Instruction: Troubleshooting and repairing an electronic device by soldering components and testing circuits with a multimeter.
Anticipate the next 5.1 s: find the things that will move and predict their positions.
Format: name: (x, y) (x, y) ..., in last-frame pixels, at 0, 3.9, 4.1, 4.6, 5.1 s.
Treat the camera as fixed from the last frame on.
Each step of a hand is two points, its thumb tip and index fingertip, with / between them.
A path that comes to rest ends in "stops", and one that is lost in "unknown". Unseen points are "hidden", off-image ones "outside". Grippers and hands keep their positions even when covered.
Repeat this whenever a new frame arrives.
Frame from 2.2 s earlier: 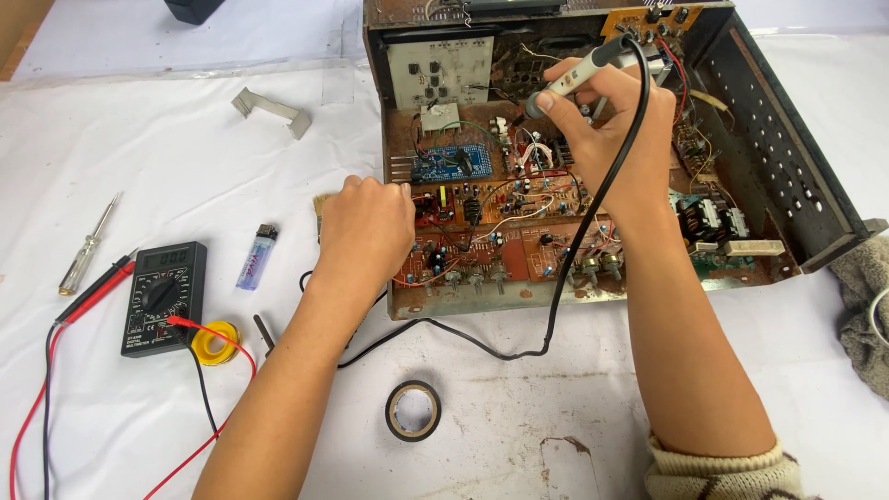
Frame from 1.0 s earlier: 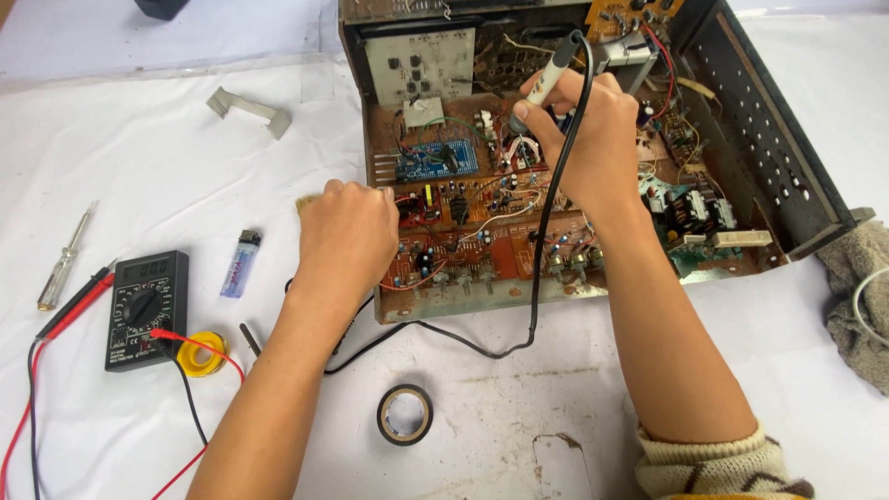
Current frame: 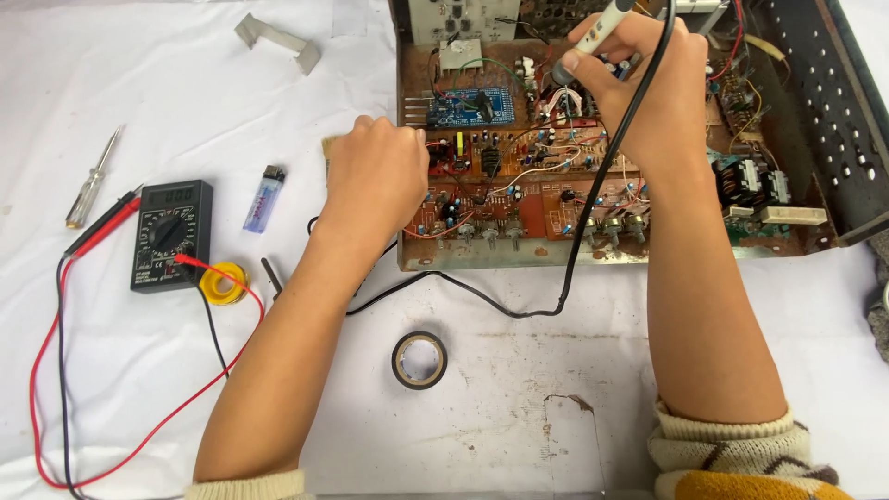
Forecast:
left hand: (414, 145)/(400, 165) (382, 477)/(352, 463) (391, 461)/(356, 451) outside outside
right hand: (569, 58)/(577, 36) (540, 25)/(572, 20) (533, 46)/(556, 7) (537, 56)/(559, 34) (554, 34)/(588, 12)

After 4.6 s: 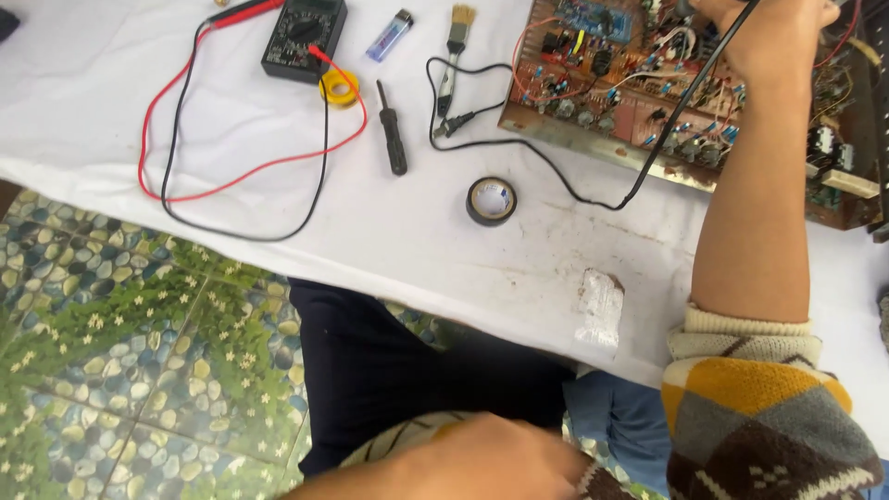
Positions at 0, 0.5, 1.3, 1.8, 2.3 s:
left hand: (548, 468)/(565, 463) (103, 324)/(112, 257) (223, 304)/(239, 222) (228, 303)/(240, 215) (244, 298)/(267, 214)
right hand: (699, 3)/outside outside outside stops

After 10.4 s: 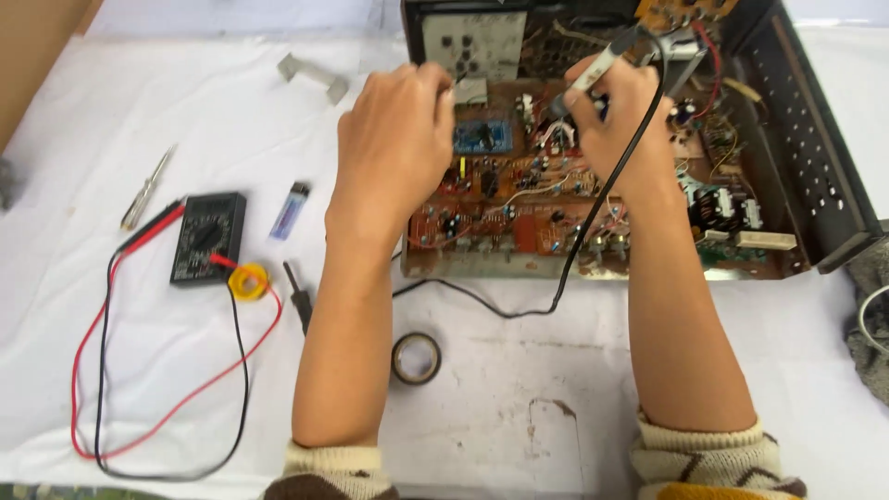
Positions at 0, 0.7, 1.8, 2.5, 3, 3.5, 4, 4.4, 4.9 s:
white and grey corded soldering iron: (589, 78) (591, 67) (569, 47) (562, 71) (566, 72) (567, 67) (571, 63) (580, 61) (584, 55)
left hand: (443, 91)/(438, 88) (424, 135)/(421, 112) (445, 153)/(420, 112) (453, 154)/(429, 104) (452, 158)/(429, 119) (461, 157)/(437, 113) (459, 154)/(442, 96) (437, 154)/(424, 138) (419, 161)/(416, 157)
right hand: (576, 93)/(579, 75) (572, 82)/(571, 76) (553, 71)/(569, 68) (547, 85)/(556, 61) (552, 90)/(553, 77) (552, 85)/(553, 71) (553, 82)/(560, 62) (561, 81)/(566, 60) (566, 77)/(570, 55)

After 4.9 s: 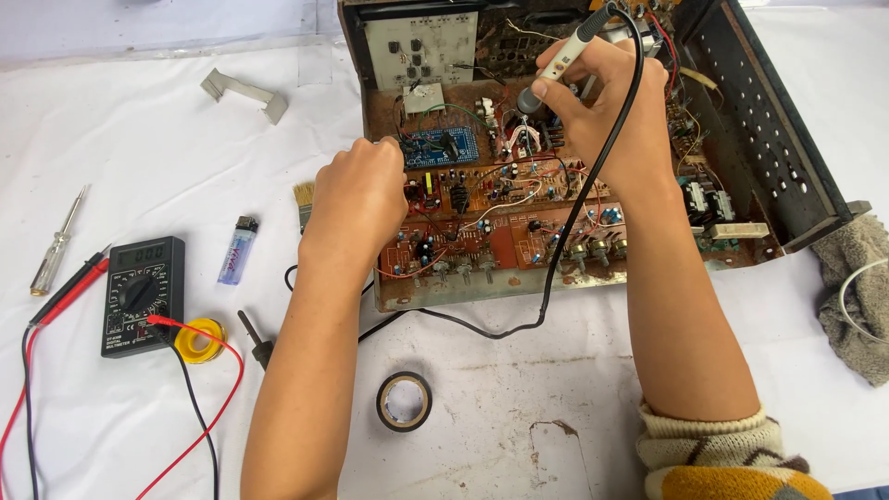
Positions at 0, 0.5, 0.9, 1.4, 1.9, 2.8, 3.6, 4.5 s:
left hand: (387, 186)/(383, 183) (358, 175)/(368, 166) (366, 180)/(374, 182) (374, 182)/(381, 181) (378, 183)/(383, 184) stops

